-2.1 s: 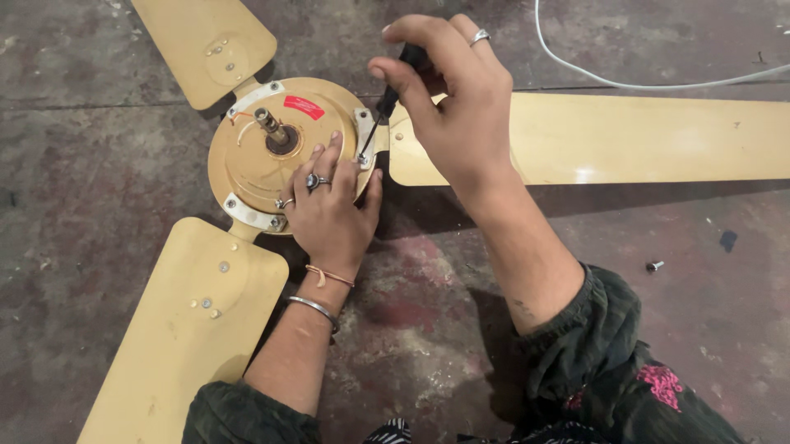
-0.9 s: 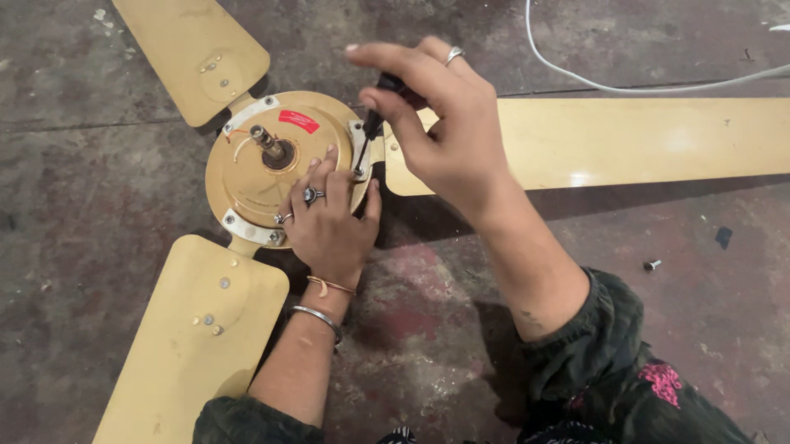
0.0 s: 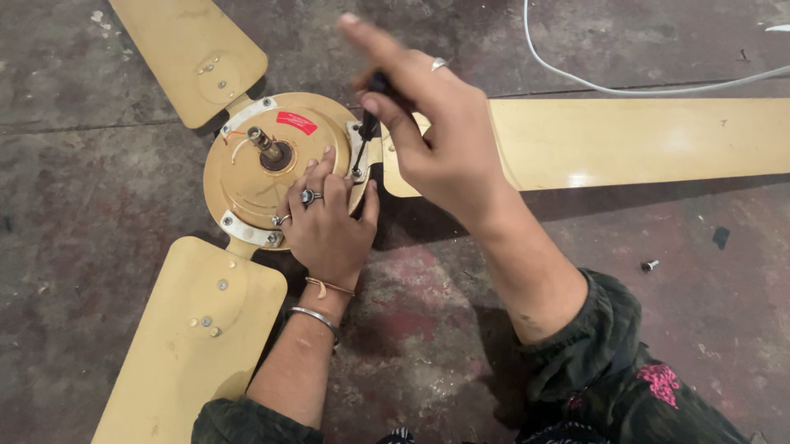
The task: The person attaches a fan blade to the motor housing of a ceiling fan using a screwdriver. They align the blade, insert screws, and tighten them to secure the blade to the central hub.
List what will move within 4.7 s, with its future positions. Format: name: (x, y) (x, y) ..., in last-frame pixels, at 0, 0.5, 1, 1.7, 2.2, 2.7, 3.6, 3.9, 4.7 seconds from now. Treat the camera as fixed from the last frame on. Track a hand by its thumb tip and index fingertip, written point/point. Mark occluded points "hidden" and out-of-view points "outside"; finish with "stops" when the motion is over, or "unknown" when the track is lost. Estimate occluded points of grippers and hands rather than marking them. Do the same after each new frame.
right hand: (376, 100)/(364, 31) (376, 78)/(373, 43) (368, 89)/(357, 48) (364, 110)/(358, 45) (368, 104)/(362, 39) (380, 93)/(368, 37) (369, 111)/(354, 40) (376, 101)/(365, 33) (374, 100)/(363, 50)

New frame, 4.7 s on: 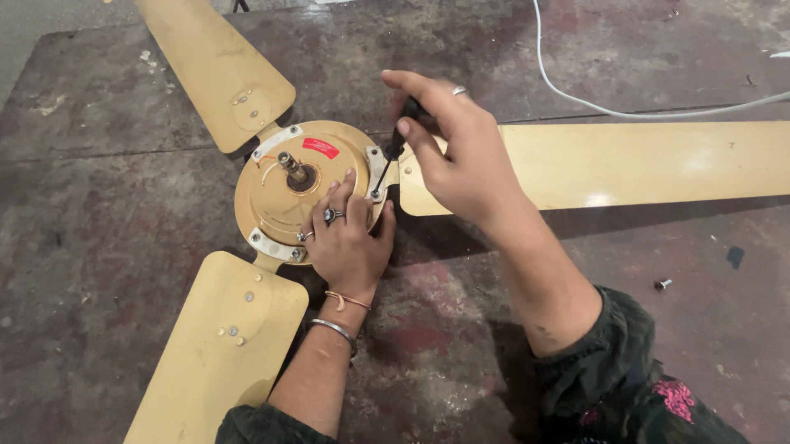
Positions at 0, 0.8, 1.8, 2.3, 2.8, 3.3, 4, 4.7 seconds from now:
right hand: (396, 124)/(387, 81) (379, 134)/(381, 82) (397, 123)/(401, 75) (389, 122)/(389, 66) (411, 106)/(404, 66) (406, 114)/(394, 64) (365, 130)/(404, 113) (417, 138)/(364, 93)

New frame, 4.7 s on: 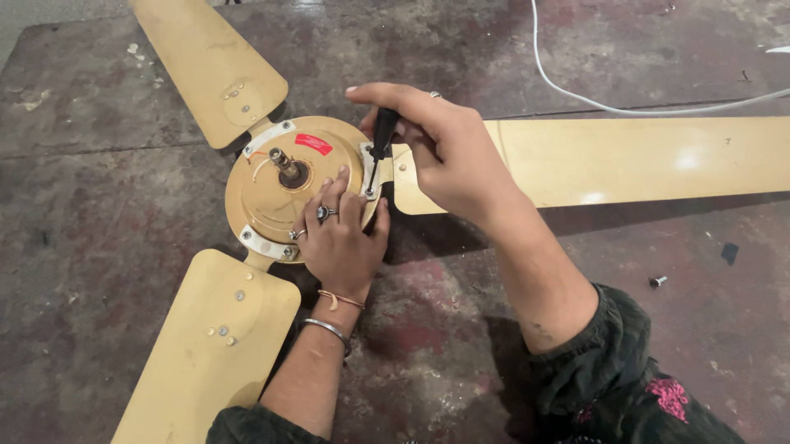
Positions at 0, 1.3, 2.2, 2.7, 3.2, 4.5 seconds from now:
black-handled screwdriver: (380, 147) (401, 147) (389, 146) (400, 138) (401, 139) (395, 144)
right hand: (412, 133)/(357, 87) (390, 110)/(417, 104) (395, 131)/(383, 104) (381, 116)/(418, 101) (383, 114)/(403, 76) (374, 122)/(406, 88)

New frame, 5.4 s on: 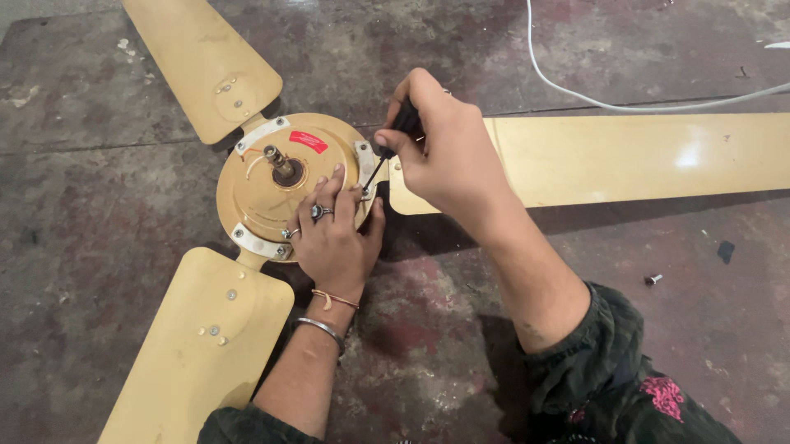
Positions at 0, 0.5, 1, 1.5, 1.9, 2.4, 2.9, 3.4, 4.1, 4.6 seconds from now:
right hand: (382, 133)/(403, 110) (374, 123)/(413, 82) (397, 141)/(394, 101) (380, 129)/(421, 108) (373, 134)/(393, 89) (393, 143)/(379, 100) (394, 136)/(395, 106) (379, 145)/(389, 97) (379, 128)/(407, 95) (365, 137)/(405, 111)

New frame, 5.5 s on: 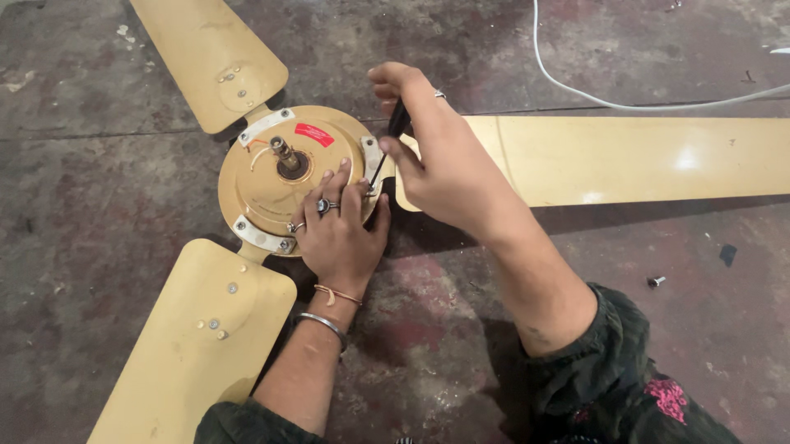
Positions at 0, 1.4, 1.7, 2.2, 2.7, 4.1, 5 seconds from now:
black-handled screwdriver: (391, 138) (375, 143) (373, 147) (398, 129) (377, 139) (396, 131) (667, 264)
left hand: (381, 194)/(363, 187) (381, 196)/(364, 184) (381, 197)/(364, 184) (384, 196)/(365, 184) (382, 196)/(357, 172) (382, 195)/(362, 176) (374, 195)/(358, 182)
right hand: (388, 139)/(384, 77) (376, 127)/(364, 86) (369, 130)/(367, 91) (391, 98)/(417, 48) (380, 125)/(374, 87) (384, 102)/(428, 87) (652, 271)/(683, 257)

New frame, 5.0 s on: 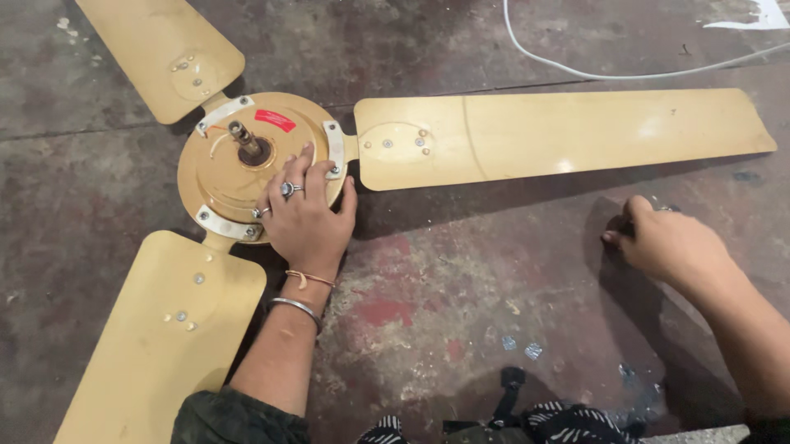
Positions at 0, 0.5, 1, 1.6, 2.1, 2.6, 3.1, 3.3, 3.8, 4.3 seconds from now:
black-handled screwdriver: (626, 227) (610, 247) (565, 245) (368, 101) (370, 110) (389, 116) (393, 114) (393, 111) (365, 116) (362, 107)
small silver screw: (607, 238) hidden hidden hidden (321, 113) (328, 109) (321, 114) (319, 116) (321, 122) (314, 113)
left hand: (345, 178)/(328, 166) (350, 179)/(332, 164) (356, 180)/(331, 157) (359, 168)/(321, 132) (357, 166)/(327, 140) (355, 165)/(332, 143) (352, 164)/(327, 138) (355, 164)/(327, 135) (355, 172)/(331, 131) (353, 170)/(333, 148)
right hand: (613, 234)/(640, 219) (613, 255)/(627, 249) (552, 255)/(564, 242) (356, 116)/(343, 105) (360, 123)/(347, 113) (367, 134)/(349, 120) (356, 125)/(341, 119) (358, 127)/(339, 119) (355, 127)/(336, 122) (346, 119)/(335, 110)

